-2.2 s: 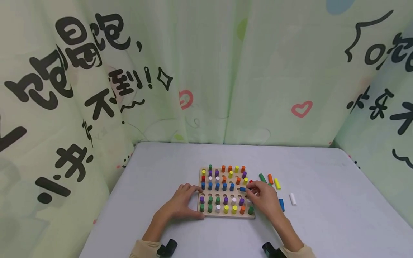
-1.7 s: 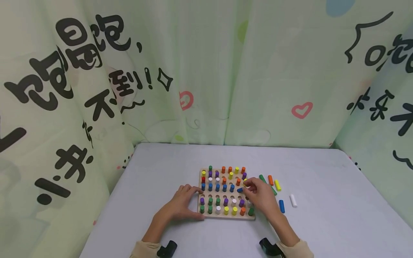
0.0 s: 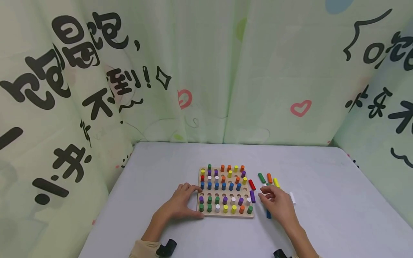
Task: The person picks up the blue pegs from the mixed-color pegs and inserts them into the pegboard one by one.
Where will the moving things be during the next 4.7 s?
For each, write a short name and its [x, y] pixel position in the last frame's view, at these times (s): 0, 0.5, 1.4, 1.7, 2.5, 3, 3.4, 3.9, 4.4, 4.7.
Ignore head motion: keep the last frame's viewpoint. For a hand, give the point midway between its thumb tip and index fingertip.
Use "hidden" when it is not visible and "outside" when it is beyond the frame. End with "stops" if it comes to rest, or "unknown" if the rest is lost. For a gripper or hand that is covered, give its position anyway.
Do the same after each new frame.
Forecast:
blue peg: hidden hidden [280, 202] [279, 202] [274, 198] [263, 192] [254, 190] [249, 192] [248, 188] [246, 187]
right hand: [264, 191] [274, 195] [283, 202] [283, 202] [279, 198] [267, 192] [259, 190] [255, 188] [253, 184] [253, 183]

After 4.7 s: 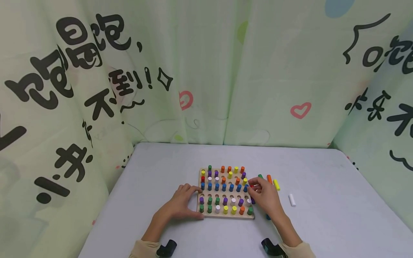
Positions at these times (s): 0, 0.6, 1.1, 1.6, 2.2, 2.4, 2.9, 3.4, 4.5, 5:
blue peg: [268, 217] [268, 217] [267, 213] [266, 210] [266, 208] [264, 203] [256, 193] [245, 187] [222, 185] [213, 189]
right hand: [253, 184] [262, 195] [269, 210] [271, 213] [271, 209] [269, 205] [262, 195] [251, 189] [229, 187] [221, 189]

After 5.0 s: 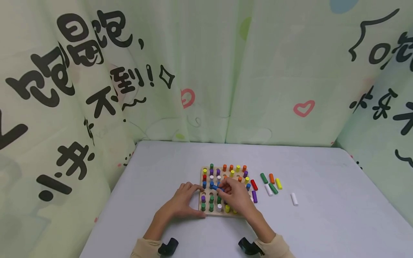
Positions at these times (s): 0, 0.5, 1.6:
blue peg: [215, 188] [209, 192] [204, 191]
right hand: [223, 188] [217, 188] [212, 186]

